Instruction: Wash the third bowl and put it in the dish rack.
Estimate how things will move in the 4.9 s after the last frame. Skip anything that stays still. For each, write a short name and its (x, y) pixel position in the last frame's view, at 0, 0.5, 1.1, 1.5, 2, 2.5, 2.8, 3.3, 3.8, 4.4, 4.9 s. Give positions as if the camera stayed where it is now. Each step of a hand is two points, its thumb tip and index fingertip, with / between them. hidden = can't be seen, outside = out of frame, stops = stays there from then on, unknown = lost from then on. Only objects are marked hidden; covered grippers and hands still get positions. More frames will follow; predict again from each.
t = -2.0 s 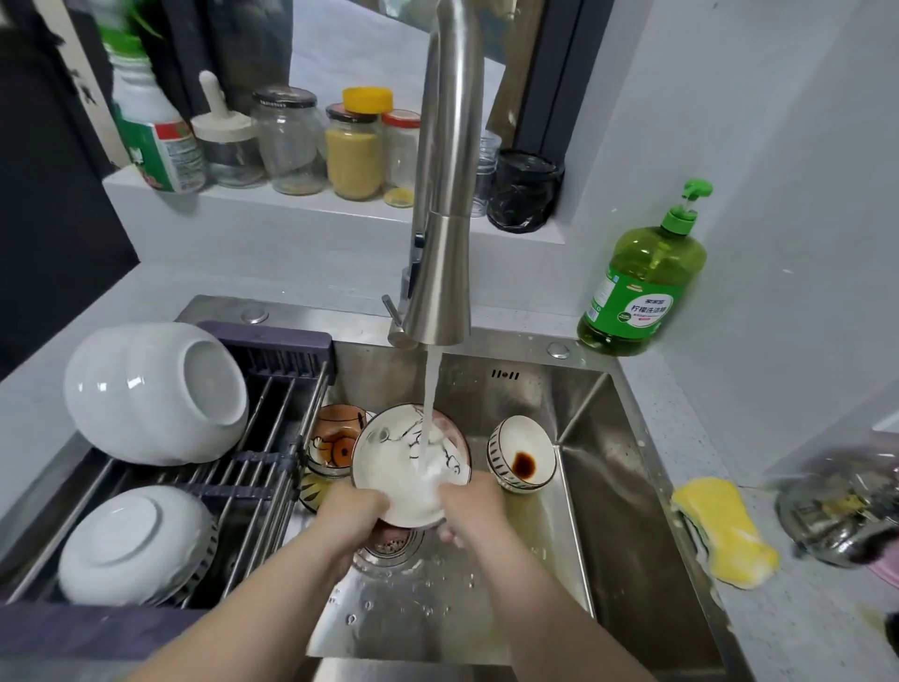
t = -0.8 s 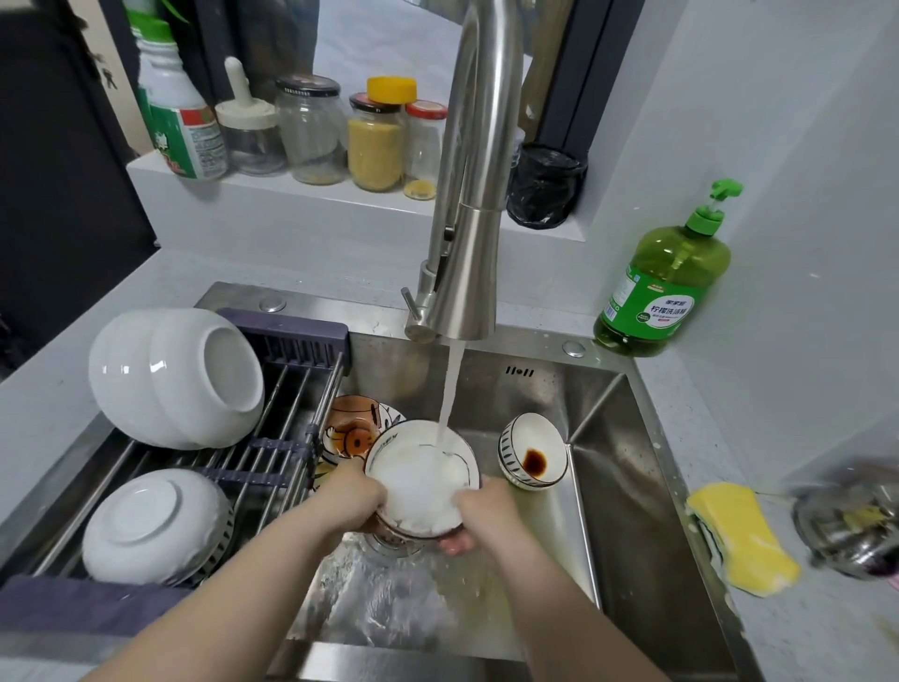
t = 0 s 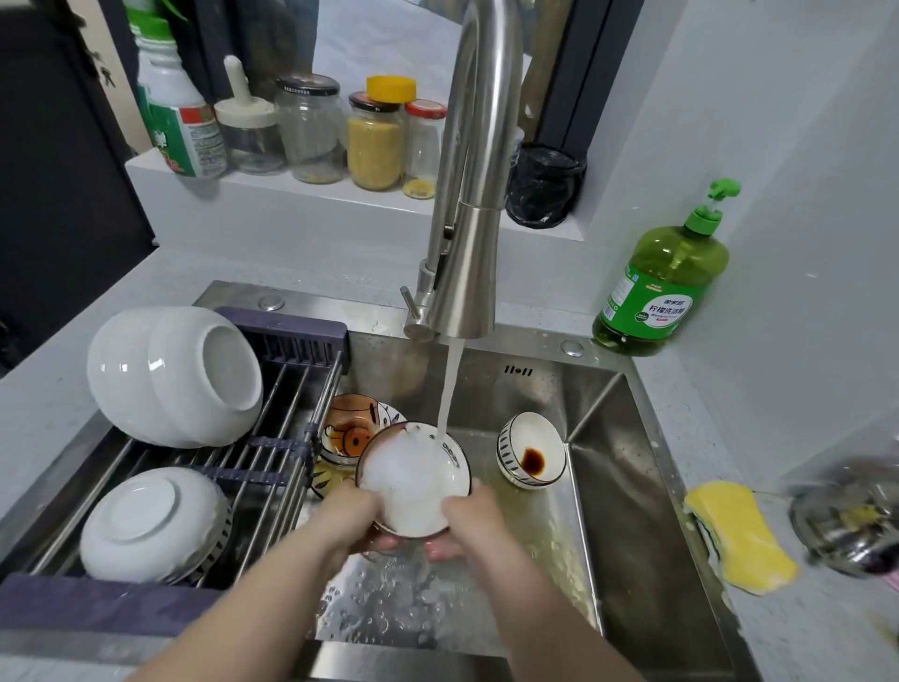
white bowl with cartoon print inside: (413, 480) (415, 481) (410, 486) (404, 481) (409, 463) (408, 458) (403, 468) (399, 464) (440, 487) (439, 502) (444, 461)
left hand: (378, 523)/(389, 509) (381, 516)/(384, 497) (380, 522)/(393, 511) (384, 505)/(383, 495) (395, 486)/(396, 474) (396, 489)/(391, 497) (385, 485)/(389, 494) (413, 474)/(407, 473) (449, 491)/(438, 433) (458, 426)/(474, 442) (424, 417)/(441, 424)
right hand: (447, 512)/(435, 492) (453, 511)/(445, 493) (448, 487)/(443, 486) (430, 604)/(438, 573) (413, 536)/(402, 537) (382, 502)/(379, 488) (408, 535)/(395, 520) (379, 510)/(372, 496) (416, 489)/(410, 483) (440, 499)/(426, 487) (477, 460)/(435, 444)

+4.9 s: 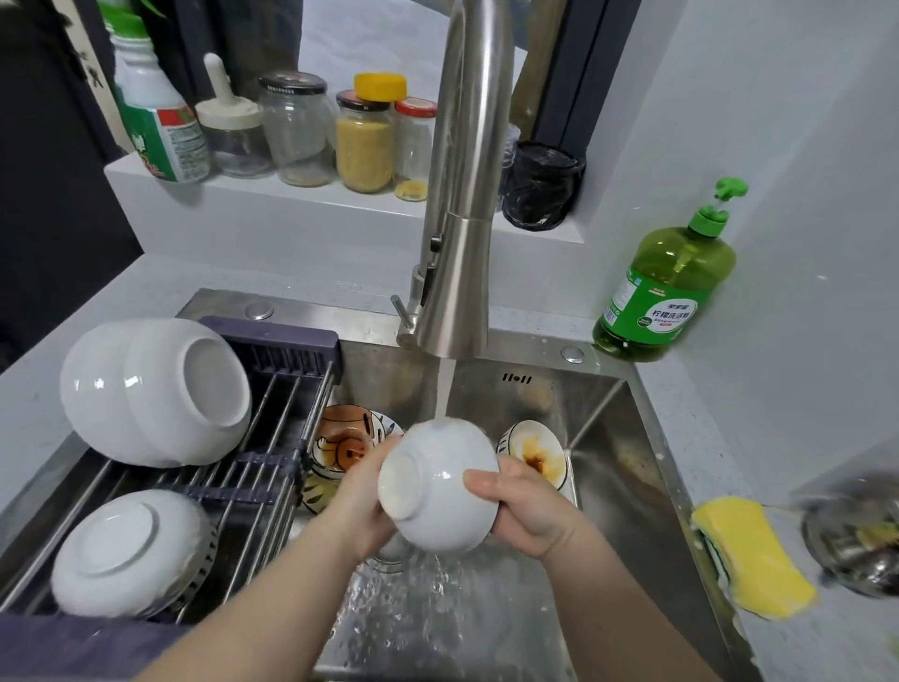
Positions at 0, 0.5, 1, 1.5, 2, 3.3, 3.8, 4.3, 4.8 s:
white bowl with cartoon print inside: (437, 484) (439, 466) (425, 521) (423, 496) (412, 446) (408, 475) (431, 504) (427, 471) (419, 483)
left hand: (416, 435)/(435, 441) (378, 429)/(418, 432) (462, 452)/(432, 474) (396, 411)/(400, 447) (357, 419)/(380, 426) (371, 414)/(384, 436) (401, 442)/(388, 505) (375, 437)/(427, 453) (386, 437)/(406, 437)
right hand: (470, 491)/(427, 465) (446, 468)/(426, 451) (456, 514)/(417, 495) (409, 412)/(390, 414) (460, 438)/(470, 411) (392, 469)/(437, 416) (443, 460)/(417, 472) (452, 485)/(453, 414) (395, 552)/(392, 459)

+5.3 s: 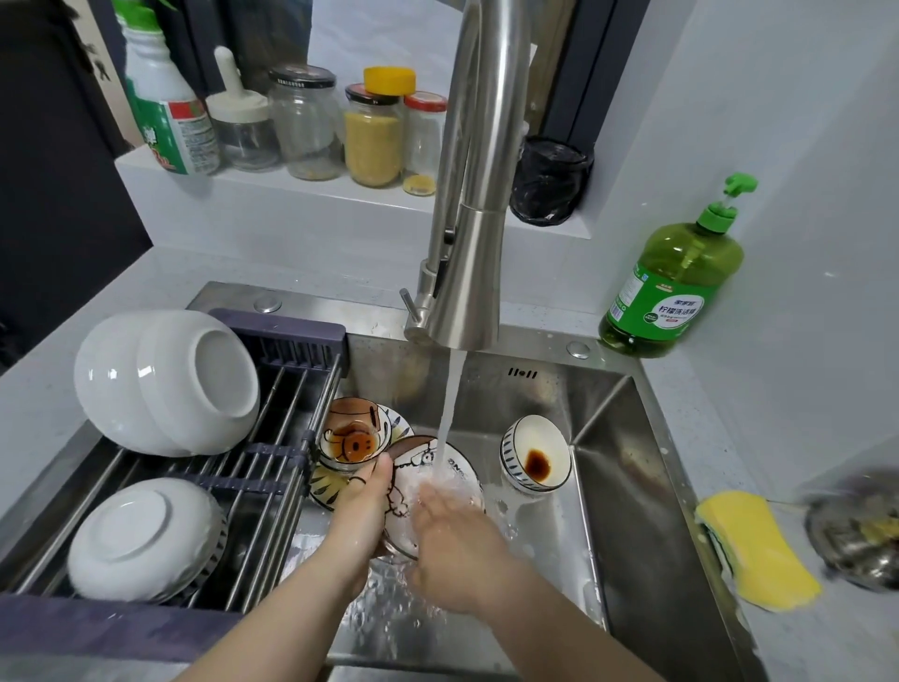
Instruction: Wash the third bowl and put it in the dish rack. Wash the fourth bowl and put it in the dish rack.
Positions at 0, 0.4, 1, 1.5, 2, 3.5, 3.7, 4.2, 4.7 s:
white bowl with cartoon print inside: (430, 488) (424, 490) (388, 499) (361, 493) (127, 498) (154, 535) stops
white bowl with blue stripes: (537, 451) (537, 451) (537, 451) (537, 451) (537, 451) (537, 451) (536, 447) (538, 452) (533, 477)
left hand: (387, 451)/(402, 455) (373, 456)/(395, 463) (326, 466)/(372, 479) (315, 444)/(333, 454) (119, 476)/(116, 452) (336, 471)/(307, 422) stops
right hand: (415, 553)/(407, 493) (408, 540)/(405, 502) (411, 485)/(404, 468) (342, 503)/(394, 447) (132, 499)/(182, 455) (507, 496)/(502, 498) (523, 470)/(525, 466) (537, 469)/(530, 463) (529, 488)/(529, 509)

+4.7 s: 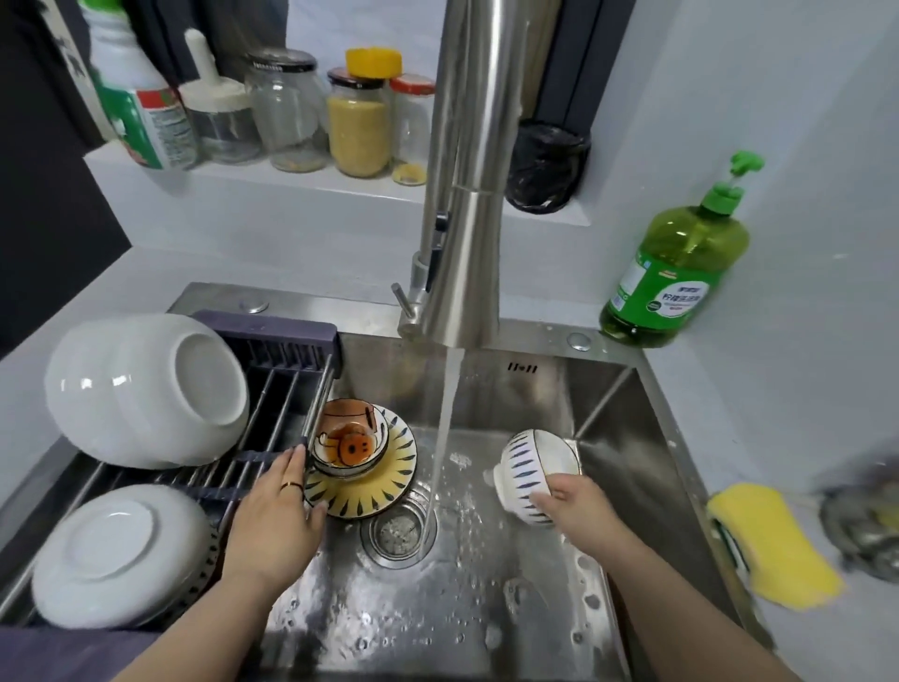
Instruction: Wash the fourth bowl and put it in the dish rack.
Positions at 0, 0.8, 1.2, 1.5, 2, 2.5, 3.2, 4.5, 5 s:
white bowl with blue stripes: (537, 475) (513, 531) (548, 541) (527, 521) (528, 535) (510, 557) (500, 553) (512, 526) (515, 528)
yellow and green sponge: (771, 544) (771, 544) (771, 544) (740, 514) (749, 502) (512, 553) (482, 588) (488, 527) (495, 531)
left hand: (327, 484)/(293, 426) (491, 541)/(491, 549) (525, 545)/(531, 563) (507, 536)/(519, 545) (497, 551)/(514, 553) (475, 561)/(494, 572) (463, 574)/(486, 586) (487, 540)/(492, 536) (484, 543)/(502, 552)
right hand: (534, 488)/(535, 510) (523, 552)/(511, 562) (558, 606)/(536, 563) (734, 527)/(767, 496) (765, 529)/(778, 511) (533, 548)/(519, 543) (498, 596)/(479, 557) (505, 554)/(492, 506) (513, 551)/(494, 505)

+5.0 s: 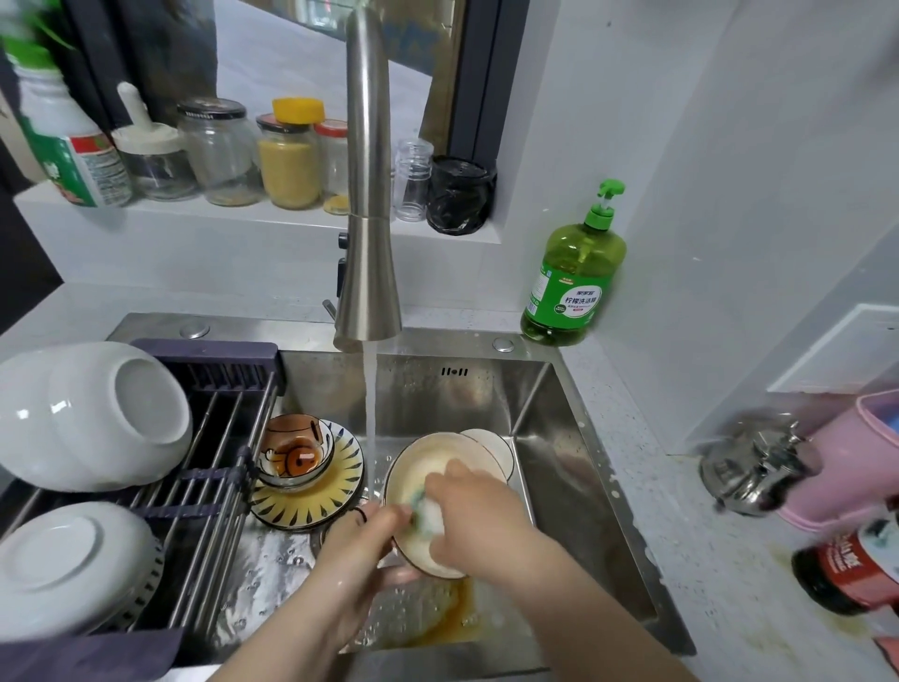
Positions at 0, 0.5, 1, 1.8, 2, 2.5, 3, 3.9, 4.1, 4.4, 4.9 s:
white bowl with blue stripes: (441, 502) (422, 486) (446, 510) (427, 529) (405, 534) (431, 511) (446, 483) (446, 439) (454, 481) (460, 438) (473, 540)
yellow and green sponge: (426, 509) (436, 468) (473, 451) (455, 449) (394, 477) (451, 447) (506, 486) (475, 472) (467, 436) (490, 506) (482, 451)
left hand: (408, 512)/(423, 516) (444, 501)/(412, 475) (362, 478)/(420, 493) (382, 455)/(392, 500) (386, 470)/(395, 493) (401, 445)/(399, 498) (387, 427)/(412, 436) (433, 441)/(461, 442) (450, 467)/(479, 476) (415, 418)/(448, 427) (456, 474)/(478, 498)
right hand: (433, 515)/(418, 481) (428, 449)/(407, 453) (454, 507)/(423, 471) (465, 446)/(452, 437) (402, 516)/(391, 475) (459, 471)/(447, 441) (501, 447)/(473, 445) (446, 506)/(455, 448) (459, 444)/(455, 407) (463, 523)/(475, 479) (475, 442)/(456, 443)

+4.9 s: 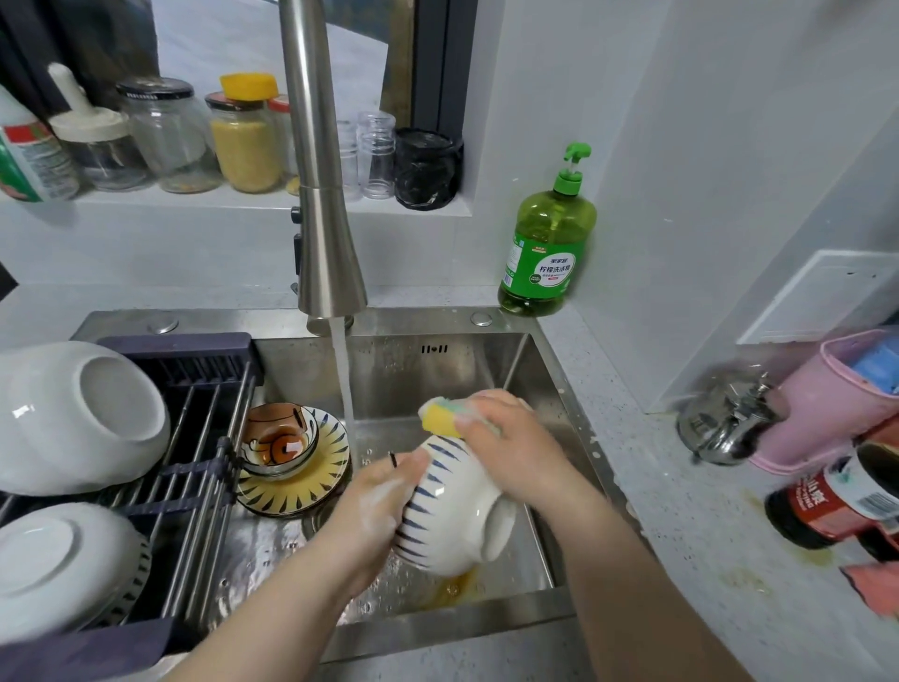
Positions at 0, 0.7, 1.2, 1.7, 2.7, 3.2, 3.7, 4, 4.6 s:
white bowl with blue stripes: (452, 506) (415, 478) (420, 484) (442, 494) (398, 497) (408, 466) (394, 455) (404, 485) (478, 470)
yellow and green sponge: (452, 418) (476, 420) (474, 431) (505, 474) (386, 454) (381, 458) (371, 490) (423, 480) (627, 440)
left hand: (432, 444)/(454, 466) (358, 425)/(401, 430) (369, 431)/(401, 444) (480, 543)/(438, 571) (382, 495)/(395, 490) (372, 485)/(389, 467) (365, 464)/(377, 467) (365, 479)/(389, 467) (450, 458)/(452, 451)
right hand: (450, 412)/(432, 415) (480, 424)/(476, 402) (483, 429)/(462, 439) (484, 479)/(469, 457) (381, 468)/(382, 446) (372, 475)/(371, 450) (359, 490)/(352, 476) (428, 466)/(429, 474) (654, 423)/(659, 438)

